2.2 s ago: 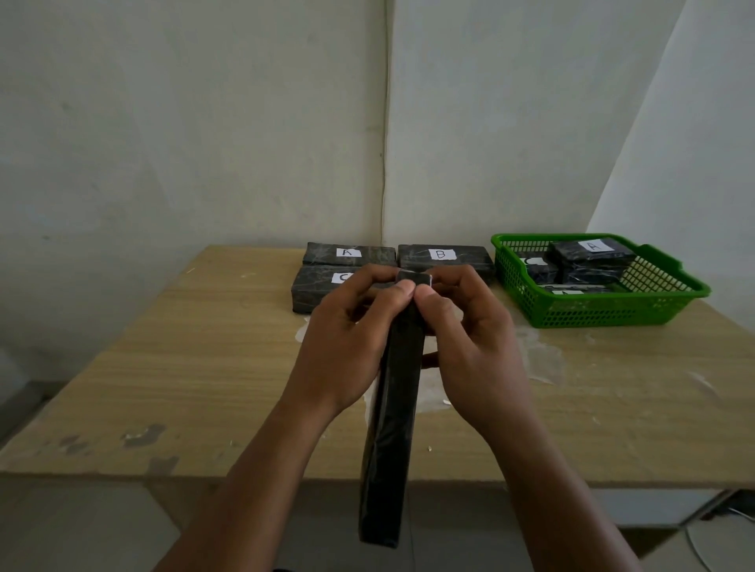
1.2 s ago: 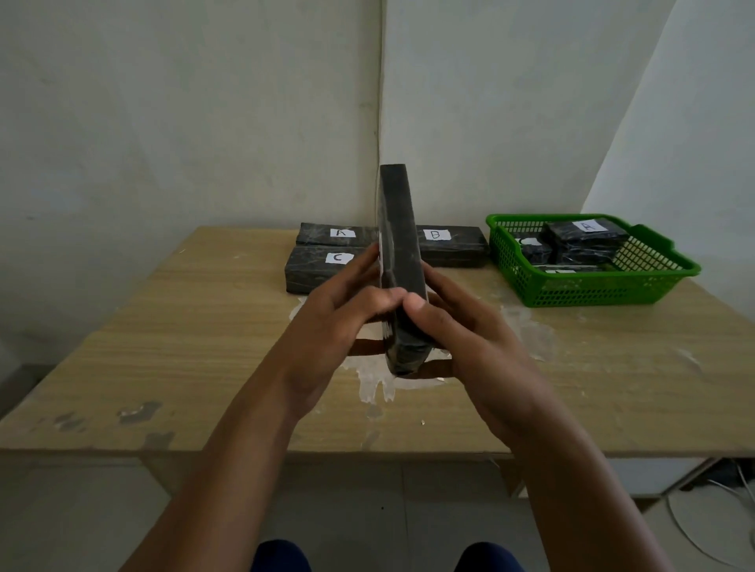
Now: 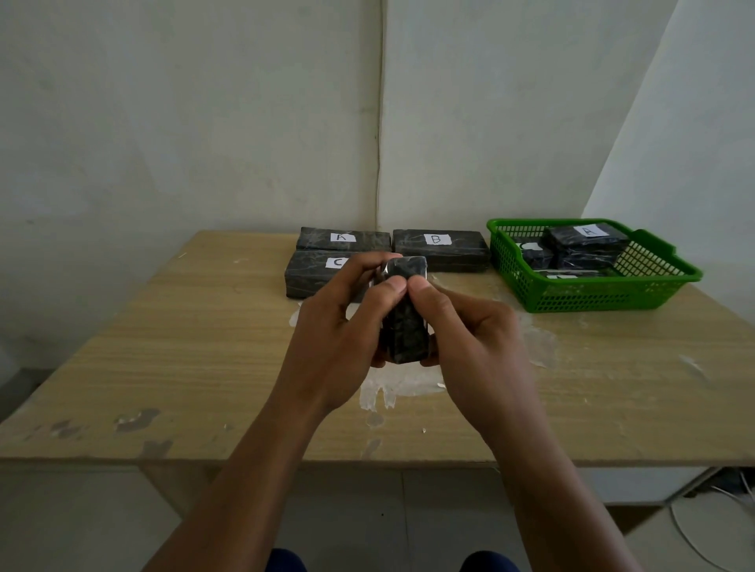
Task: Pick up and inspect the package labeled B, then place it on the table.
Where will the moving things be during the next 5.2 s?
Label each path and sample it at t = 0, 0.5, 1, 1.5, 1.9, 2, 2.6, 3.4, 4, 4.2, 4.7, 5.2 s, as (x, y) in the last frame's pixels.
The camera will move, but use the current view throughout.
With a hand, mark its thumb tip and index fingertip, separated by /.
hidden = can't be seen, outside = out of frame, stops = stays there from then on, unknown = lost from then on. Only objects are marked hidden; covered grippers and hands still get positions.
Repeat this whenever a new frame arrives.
slim black wrapped package labeled B: (406, 309) (401, 286) (393, 312) (396, 371) (404, 354) (404, 354) (396, 300) (403, 281) (412, 306) (411, 314) (394, 276) (400, 271)
left hand: (389, 282)/(405, 266) (407, 272)/(417, 252) (368, 242)/(399, 304) (402, 273)/(418, 254) (412, 286)/(411, 222) (412, 280)/(409, 220) (393, 257)/(371, 237) (403, 312)/(426, 269) (395, 262)/(415, 246) (400, 270)/(415, 251) (378, 250)/(385, 250) (384, 284)/(404, 251)
right hand: (423, 282)/(391, 287) (428, 272)/(399, 269) (419, 296)/(410, 259) (436, 273)/(416, 274) (437, 284)/(422, 270) (438, 277)/(423, 261) (402, 305)/(391, 277) (412, 300)/(386, 266) (431, 278)/(396, 262) (436, 279)/(393, 274) (425, 270)/(393, 268) (418, 280)/(403, 255)

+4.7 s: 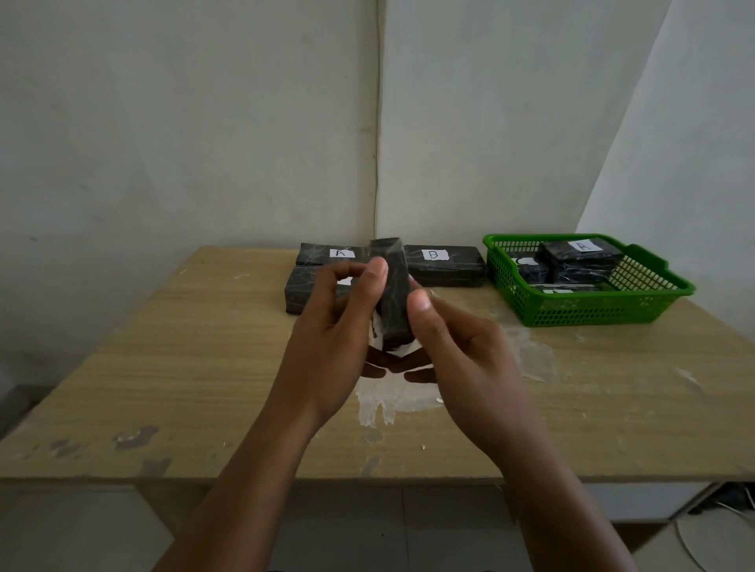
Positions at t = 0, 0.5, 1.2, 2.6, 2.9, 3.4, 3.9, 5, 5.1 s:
slim black wrapped package labeled B: (392, 295) (397, 290) (418, 380) (422, 329) (393, 281) (424, 256) (419, 281) (429, 321) (430, 327)
left hand: (376, 271)/(384, 269) (382, 303)/(401, 270) (371, 267)/(387, 260) (401, 315)/(396, 295) (370, 272)/(363, 247) (403, 329)/(380, 249) (415, 327)/(386, 258) (406, 370)/(387, 318) (416, 387)/(396, 324)
right hand: (421, 289)/(391, 287) (415, 299)/(401, 274) (385, 320)/(424, 263) (444, 282)/(444, 271) (418, 347)/(406, 317) (443, 322)/(426, 294) (437, 320)/(439, 271) (503, 299)/(486, 292) (502, 294)/(477, 290)

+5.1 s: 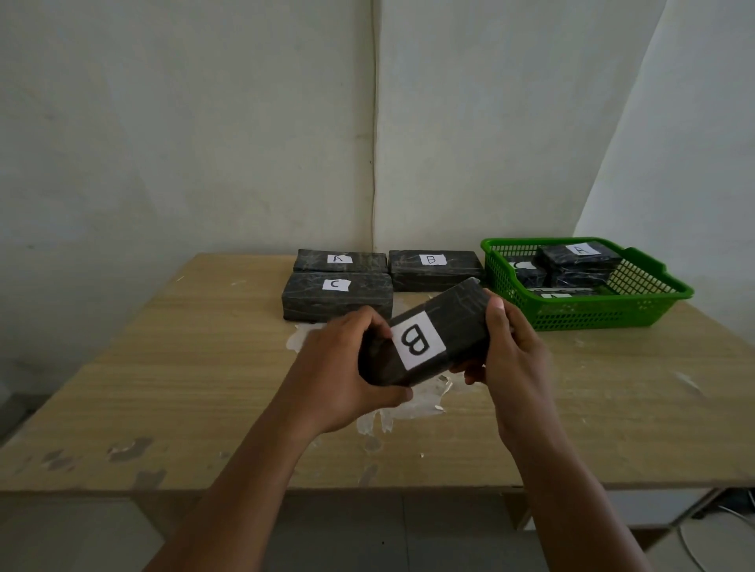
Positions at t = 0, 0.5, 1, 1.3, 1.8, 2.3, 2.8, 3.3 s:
slim black wrapped package labeled B: (427, 334) (420, 342) (402, 340) (411, 344) (431, 310) (449, 316) (447, 306) (442, 301)
left hand: (413, 395)/(393, 331) (396, 316)/(378, 329) (385, 329)/(341, 280) (384, 354)/(364, 305) (415, 329)/(383, 302) (441, 326)/(415, 304) (445, 317)/(435, 299) (440, 315)/(427, 297)
right hand: (499, 300)/(474, 297) (447, 319)/(438, 306) (446, 342)/(444, 343) (464, 326)/(459, 333) (443, 375)/(451, 360) stops

